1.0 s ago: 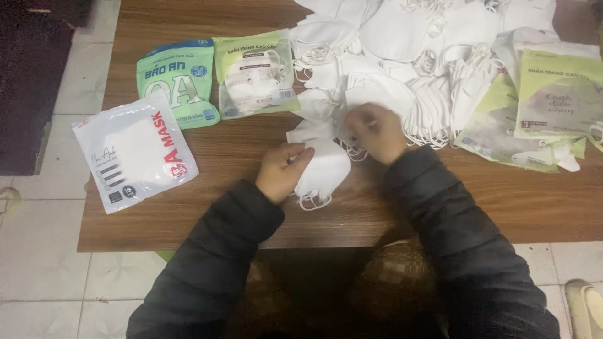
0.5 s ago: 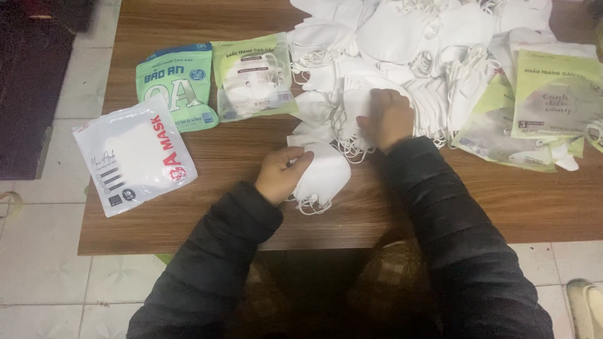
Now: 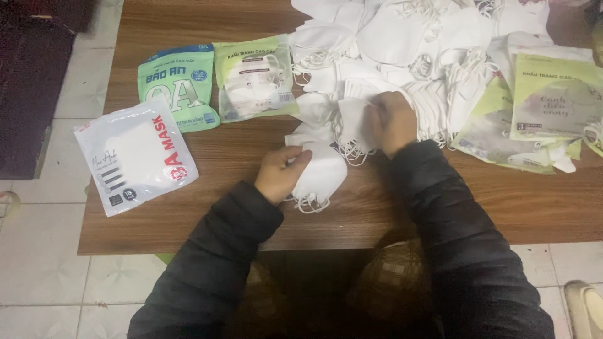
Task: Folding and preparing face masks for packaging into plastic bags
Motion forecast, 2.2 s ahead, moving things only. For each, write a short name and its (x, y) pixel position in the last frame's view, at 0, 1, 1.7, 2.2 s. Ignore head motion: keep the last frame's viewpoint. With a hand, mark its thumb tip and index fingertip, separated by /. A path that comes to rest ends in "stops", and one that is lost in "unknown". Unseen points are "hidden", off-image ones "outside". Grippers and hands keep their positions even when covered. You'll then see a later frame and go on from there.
white folded face mask: (361, 118) (332, 160) (330, 162) (324, 161)
right hand: (371, 107)/(374, 101) (332, 142)/(333, 136) (329, 146)/(330, 140) (366, 110)/(372, 102)

